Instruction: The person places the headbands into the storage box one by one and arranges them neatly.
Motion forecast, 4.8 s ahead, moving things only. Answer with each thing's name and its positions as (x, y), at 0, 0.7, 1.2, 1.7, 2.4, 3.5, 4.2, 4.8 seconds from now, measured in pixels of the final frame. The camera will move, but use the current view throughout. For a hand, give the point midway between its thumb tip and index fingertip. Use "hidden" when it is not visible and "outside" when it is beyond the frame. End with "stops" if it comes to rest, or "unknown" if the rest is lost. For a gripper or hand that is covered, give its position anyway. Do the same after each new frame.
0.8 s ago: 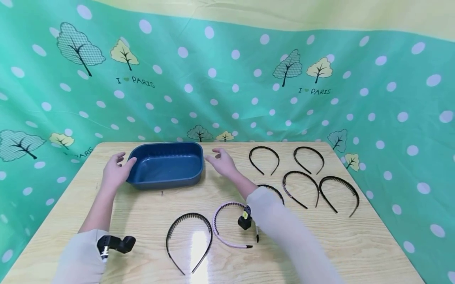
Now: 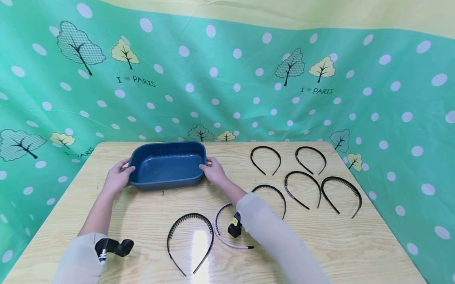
dark blue storage box: (168, 166) (188, 163) (202, 163) (210, 165) stops
left hand: (126, 162) (148, 159) (163, 159) (170, 161) (172, 164) stops
right hand: (200, 161) (220, 160) (234, 162) (241, 165) (242, 167) (267, 155) (297, 156) (313, 161)

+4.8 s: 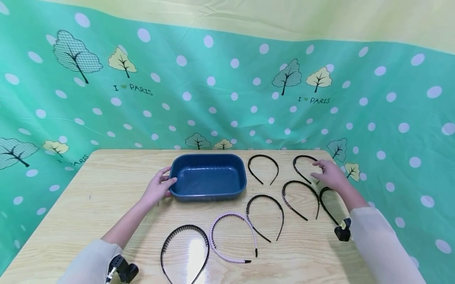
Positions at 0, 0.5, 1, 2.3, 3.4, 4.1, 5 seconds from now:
black toothed headband: (323, 192) (323, 192) (323, 192) (340, 192) (340, 192) (346, 189) (347, 183)
right hand: (311, 169) (318, 174) (330, 184) (333, 191) (335, 191) (344, 188) (345, 180)

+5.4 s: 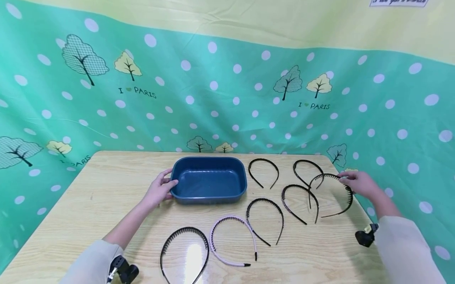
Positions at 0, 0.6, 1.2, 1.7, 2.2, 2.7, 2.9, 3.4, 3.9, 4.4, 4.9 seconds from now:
black toothed headband: (341, 179) (329, 170) (319, 165) (310, 161) (300, 158) (293, 155) (289, 154) (276, 153) (265, 154) (254, 156) (247, 157)
right hand: (338, 178) (329, 171) (317, 166) (310, 163) (300, 160) (292, 156) (288, 156) (274, 155) (262, 155) (252, 158) (245, 159)

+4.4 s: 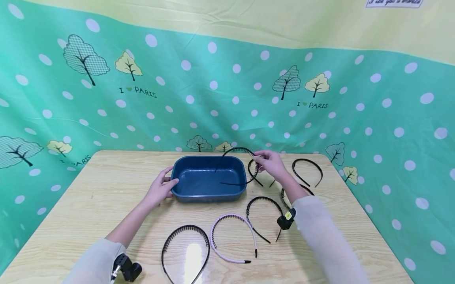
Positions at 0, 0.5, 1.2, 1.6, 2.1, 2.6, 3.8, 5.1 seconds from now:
black toothed headband: (253, 155) (247, 156) (238, 157) (232, 158) (225, 161) (218, 162) (211, 171) (212, 169)
right hand: (251, 156) (244, 157) (235, 159) (230, 161) (223, 164) (220, 167) stops

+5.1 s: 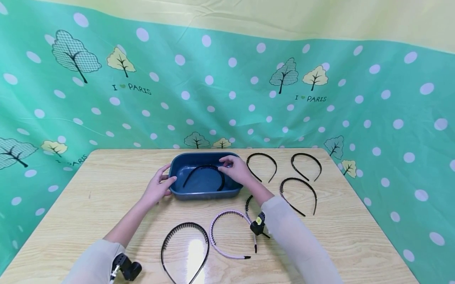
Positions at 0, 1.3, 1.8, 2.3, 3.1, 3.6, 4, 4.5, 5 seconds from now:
right hand: (216, 165) (278, 145) (308, 154) (315, 168) (315, 178) (315, 180) (313, 181) (307, 177) (308, 175)

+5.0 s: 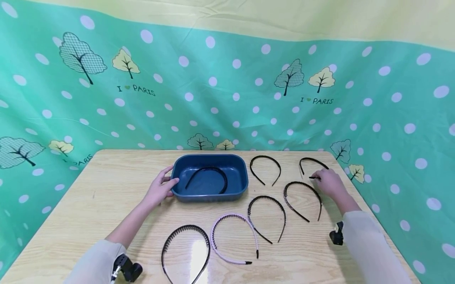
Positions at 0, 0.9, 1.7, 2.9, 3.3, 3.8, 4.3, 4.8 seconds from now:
thin black headband: (315, 160) (315, 160) (310, 157) (294, 150) (286, 150) (276, 151) (271, 149) (264, 150)
right hand: (313, 179) (311, 174) (305, 171) (288, 166) (280, 165) (272, 166) (264, 165) (256, 166)

